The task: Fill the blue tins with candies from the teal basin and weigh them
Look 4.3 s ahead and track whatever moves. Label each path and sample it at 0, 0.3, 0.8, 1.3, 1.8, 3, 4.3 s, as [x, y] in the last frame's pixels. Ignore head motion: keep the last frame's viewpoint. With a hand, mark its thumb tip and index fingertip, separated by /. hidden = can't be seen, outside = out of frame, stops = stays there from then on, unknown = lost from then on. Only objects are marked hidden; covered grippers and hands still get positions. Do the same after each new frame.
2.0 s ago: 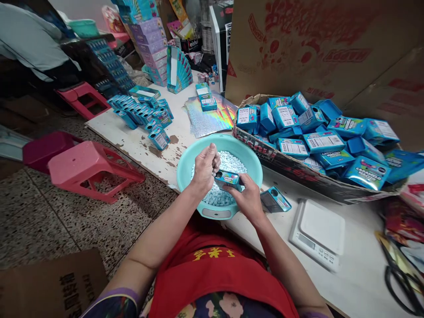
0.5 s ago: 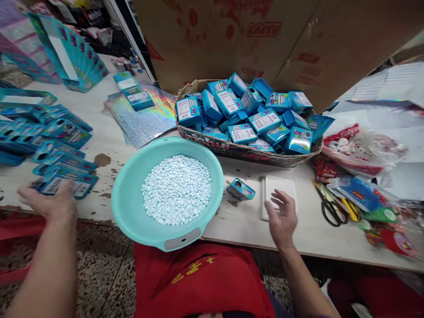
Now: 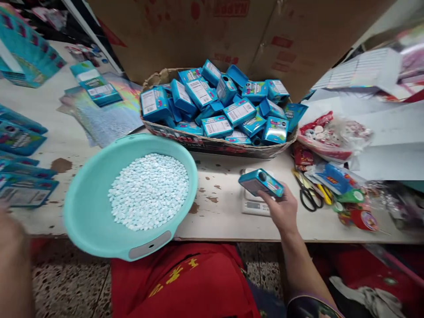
blue candy tin: [261, 184] [270, 182] [268, 182] [269, 184] [207, 172] [62, 170] [44, 175]
teal basin of candies: [131, 195] [131, 195] [131, 195] [131, 195] [131, 195] [133, 205] [147, 196]
right hand: [258, 191]/[265, 183] [277, 193]/[290, 179] [304, 202]/[296, 196] [277, 195]/[281, 186] [211, 182]/[211, 167] [149, 167]/[151, 139] [164, 205]/[167, 178]

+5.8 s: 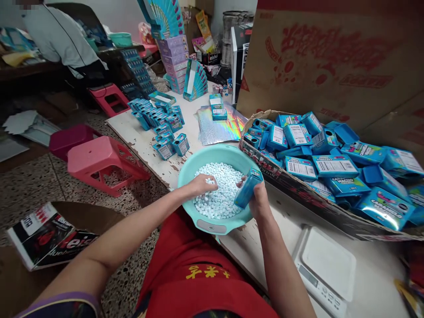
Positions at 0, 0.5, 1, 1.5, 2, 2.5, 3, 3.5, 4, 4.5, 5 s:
blue candy tin: hidden [222, 189] [224, 188] [223, 189] [234, 189] [241, 185] [229, 187] [226, 187] [227, 187] [228, 185] [231, 187]
left hand: [218, 189]/[216, 188] [212, 153]/[213, 160] [217, 156]/[213, 163] [219, 158]/[218, 168] [214, 160]/[213, 168] [225, 217]/[227, 203] [218, 166]/[215, 164] [220, 153]/[215, 157] [223, 154]/[219, 159] [224, 154]/[222, 161] [226, 155]/[224, 163]

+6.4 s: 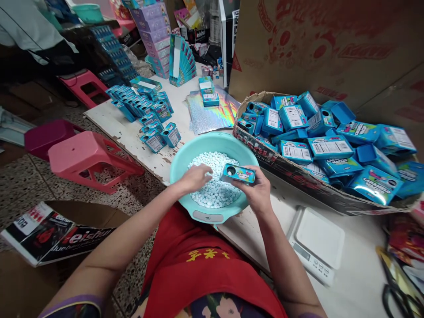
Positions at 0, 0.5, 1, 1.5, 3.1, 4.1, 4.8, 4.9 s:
blue candy tin: [238, 175] [235, 175] [220, 179] [229, 179] [337, 239] [177, 152] [158, 147] [161, 147]
teal basin of candies: [215, 177] [215, 177] [215, 177] [215, 177] [215, 177] [215, 177] [231, 191] [228, 189]
left hand: [218, 176]/[217, 175] [214, 189]/[211, 188] [206, 150]/[202, 156] [195, 147]/[190, 159] [218, 183]/[213, 175] [176, 160]/[164, 140] [163, 154]/[148, 143] [169, 153]/[158, 141]
right hand: [230, 181]/[240, 169] [230, 178]/[238, 169] [213, 183]/[220, 175] [223, 186]/[233, 175] outside/[408, 291] [248, 179]/[267, 164] [264, 190]/[272, 180] [264, 189]/[273, 179]

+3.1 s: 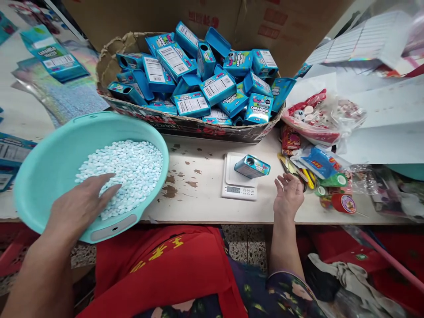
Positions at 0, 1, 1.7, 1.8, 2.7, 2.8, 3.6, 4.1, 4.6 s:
blue candy tin: [252, 167] outside outside outside [2, 178] stops
blue candy tin: hidden hidden hidden hidden [251, 78] [251, 78] [190, 71] [182, 173] [212, 200]
teal basin of candies: [91, 176] [91, 176] [138, 183] [133, 184] [113, 191] [119, 188] stops
left hand: [120, 183]/[115, 175] outside outside outside [150, 206]/[152, 206] [149, 205]/[150, 206] [89, 169]/[90, 172] [88, 176]/[91, 179] [86, 179]/[87, 183]
right hand: [297, 179]/[289, 176] [140, 162]/[161, 133] [176, 161]/[184, 147] [175, 161]/[183, 146] [187, 153]/[185, 140] [197, 134]/[198, 122] [193, 83]/[208, 48] [190, 155]/[186, 158] [208, 200]/[214, 171]

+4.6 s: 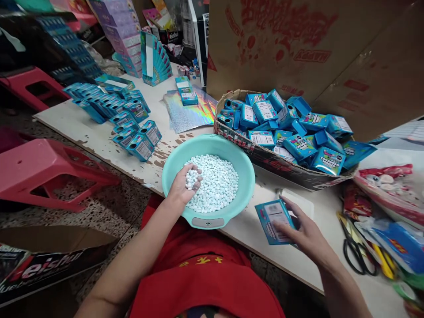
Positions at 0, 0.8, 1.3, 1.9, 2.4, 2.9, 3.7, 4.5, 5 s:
blue candy tin: [277, 222] [274, 222] [216, 178] [223, 179] [219, 179] [235, 171] [219, 182] [220, 177] [219, 177]
right hand: [274, 219]/[277, 198] [267, 223]/[277, 215] [203, 183]/[211, 172] [213, 183]/[216, 176] [211, 183]/[215, 175] [229, 174]/[235, 167] [213, 187]/[218, 179] [211, 181]/[218, 173] [211, 180]/[218, 173]

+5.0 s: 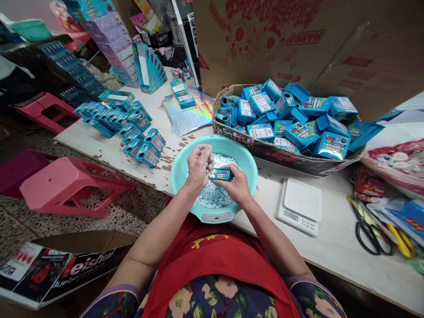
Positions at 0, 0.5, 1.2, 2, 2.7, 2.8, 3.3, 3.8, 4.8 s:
blue candy tin: [221, 175] [222, 175] [231, 175] [320, 195] stops
blue candy tin: [301, 135] [301, 135] [301, 135] [301, 135] [293, 132] [292, 135] [220, 176] stops
left hand: [212, 145]/[208, 152] [214, 142]/[209, 151] [216, 164]/[215, 167] [206, 201]/[208, 201] [203, 159]/[209, 163] [204, 159]/[208, 163] [198, 141]/[201, 147] [209, 141]/[206, 148] [213, 143]/[217, 154]
right hand: [214, 179]/[220, 171] [216, 180]/[222, 171] [228, 183]/[235, 169] [326, 153]/[349, 141] [294, 122]/[305, 103] [288, 134]/[292, 110] [223, 189]/[213, 162] [219, 189]/[209, 162] [216, 190]/[212, 163]

